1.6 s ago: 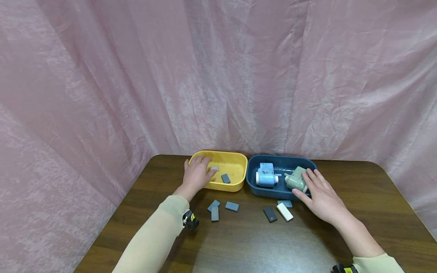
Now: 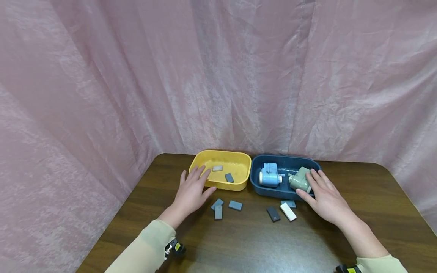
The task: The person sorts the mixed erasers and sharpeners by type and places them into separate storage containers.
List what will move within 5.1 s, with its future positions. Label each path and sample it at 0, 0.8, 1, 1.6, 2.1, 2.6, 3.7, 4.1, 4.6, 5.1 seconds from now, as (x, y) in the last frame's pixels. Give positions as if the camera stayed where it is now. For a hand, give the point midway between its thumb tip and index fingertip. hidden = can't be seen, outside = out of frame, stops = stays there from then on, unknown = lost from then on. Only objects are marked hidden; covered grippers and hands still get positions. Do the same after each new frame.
gray rectangular eraser: (218, 212) (218, 212) (218, 212) (218, 212) (218, 212) (218, 212) (219, 213) (219, 211) (219, 206) (219, 201)

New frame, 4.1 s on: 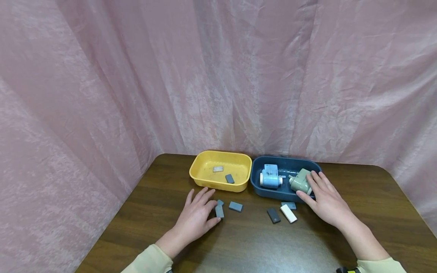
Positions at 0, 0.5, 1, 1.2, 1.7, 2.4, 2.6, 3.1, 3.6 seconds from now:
gray rectangular eraser: (219, 212) (219, 206) (219, 201) (218, 199) (219, 190) (217, 181) (217, 179) (218, 172) hidden
left hand: (217, 211) (216, 207) (217, 203) (216, 200) (216, 191) (215, 182) (214, 179) (215, 173) unknown

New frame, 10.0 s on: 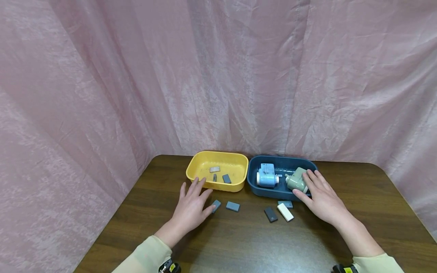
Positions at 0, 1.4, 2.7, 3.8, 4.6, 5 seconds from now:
blue-gray rectangular eraser: (216, 205) (216, 205) (215, 205) (214, 202) (215, 196) (216, 193)
left hand: (212, 198) (210, 208) (209, 209) (208, 204) (207, 198) (209, 195)

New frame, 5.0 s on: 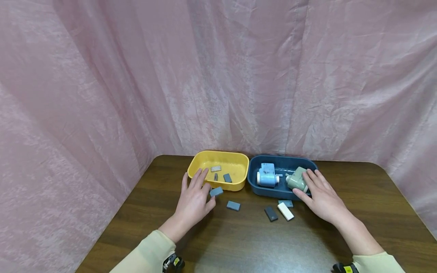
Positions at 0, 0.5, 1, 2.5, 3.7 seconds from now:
blue-gray rectangular eraser: (216, 192) (217, 188) (218, 186) (218, 177) (221, 167)
left hand: (209, 194) (210, 191) (211, 188) (212, 179) (216, 170)

